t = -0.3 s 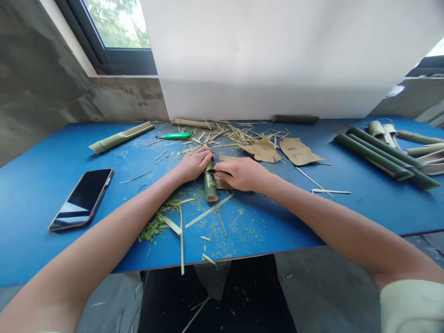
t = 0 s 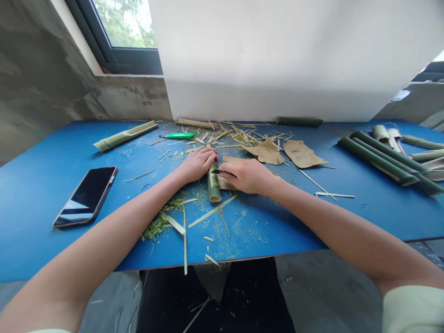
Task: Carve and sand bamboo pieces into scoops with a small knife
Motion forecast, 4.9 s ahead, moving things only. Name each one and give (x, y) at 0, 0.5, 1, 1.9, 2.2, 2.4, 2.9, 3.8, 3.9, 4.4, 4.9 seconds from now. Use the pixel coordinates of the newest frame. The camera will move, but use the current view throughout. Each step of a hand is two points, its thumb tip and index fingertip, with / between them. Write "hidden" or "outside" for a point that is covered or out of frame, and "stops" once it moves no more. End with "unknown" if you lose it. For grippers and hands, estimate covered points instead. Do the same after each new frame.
small black carving knife: (225, 173) (224, 173) (226, 176) (229, 180) (228, 180) (228, 176) (227, 182) (228, 184) (227, 176) (228, 180) (226, 177)
left hand: (214, 154)/(217, 163) (214, 155)/(217, 163) (214, 154)/(217, 163) (217, 158)/(221, 161) (217, 158)/(221, 160) (217, 158)/(221, 160) (216, 158)/(221, 160) (216, 159)/(221, 160) (216, 159)/(220, 160) (214, 158)/(219, 161) (218, 163)/(219, 163)
right hand: (222, 175)/(222, 176) (222, 175)/(222, 177) (222, 178)/(223, 179) (222, 181)/(224, 181) (222, 181)/(224, 182) (223, 180)/(224, 181) (222, 183)/(224, 184) (223, 185)/(226, 188) (223, 181)/(224, 183) (222, 185)/(222, 185) (222, 180)/(221, 181)

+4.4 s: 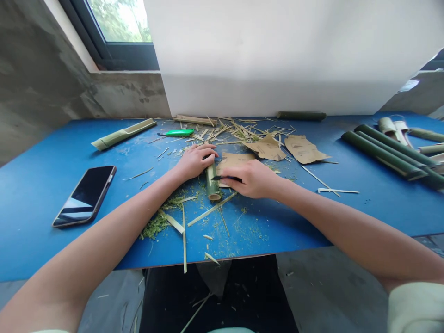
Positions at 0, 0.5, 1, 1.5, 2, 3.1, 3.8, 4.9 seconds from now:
small black carving knife: (228, 178) (225, 174) (224, 177) (225, 188) (224, 181) (223, 177) (222, 178) (224, 184)

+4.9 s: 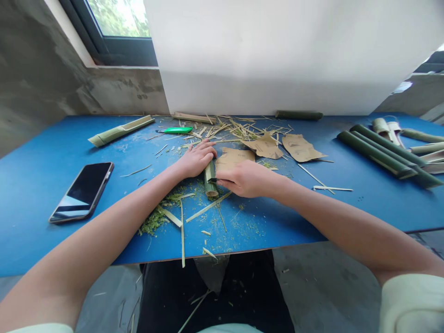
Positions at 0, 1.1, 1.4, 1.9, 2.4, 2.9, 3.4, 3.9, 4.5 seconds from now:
small black carving knife: (223, 180) (223, 187) (219, 173) (217, 173) (224, 183) (225, 183) (225, 181) (225, 172) (224, 182)
right hand: (218, 182)/(223, 185) (221, 187)/(223, 189) (218, 174)/(218, 175) (217, 177)/(219, 178) (220, 184)/(223, 187) (221, 182)/(225, 185) (221, 181)/(223, 182) (220, 178)/(223, 179) (218, 184)/(222, 186)

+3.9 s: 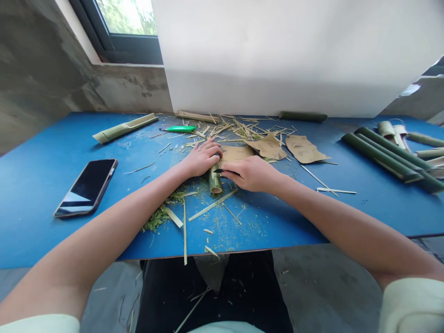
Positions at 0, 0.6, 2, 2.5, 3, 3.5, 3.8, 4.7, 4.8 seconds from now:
small black carving knife: (228, 172) (226, 182) (226, 184) (227, 183) (229, 168) stops
right hand: (223, 178)/(225, 179) (220, 184)/(224, 186) (222, 186)/(229, 188) (223, 185)/(230, 188) (225, 175)/(227, 174) (228, 173)/(221, 168) stops

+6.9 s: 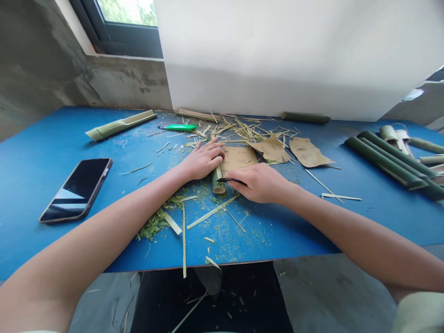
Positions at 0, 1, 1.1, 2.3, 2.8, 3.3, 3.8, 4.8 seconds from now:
small black carving knife: (232, 180) (235, 183) (233, 171) (233, 179) (234, 193) (234, 176) (233, 184) (234, 187)
right hand: (229, 180)/(227, 178) (230, 182)/(231, 183) (230, 177)/(232, 179) (229, 181)/(232, 183) (229, 188)/(231, 189) (230, 180)/(231, 182) (229, 185)/(230, 186) (228, 189)/(229, 191)

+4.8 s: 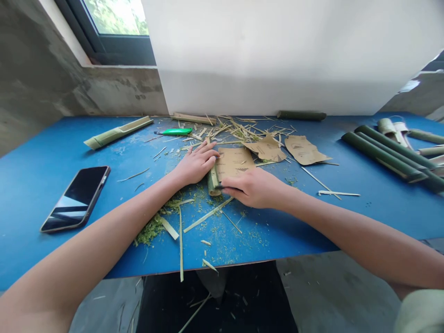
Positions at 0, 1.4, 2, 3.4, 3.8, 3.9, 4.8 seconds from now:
small black carving knife: (230, 189) (229, 196) (230, 193) (229, 187) (230, 200) (230, 186) (225, 185)

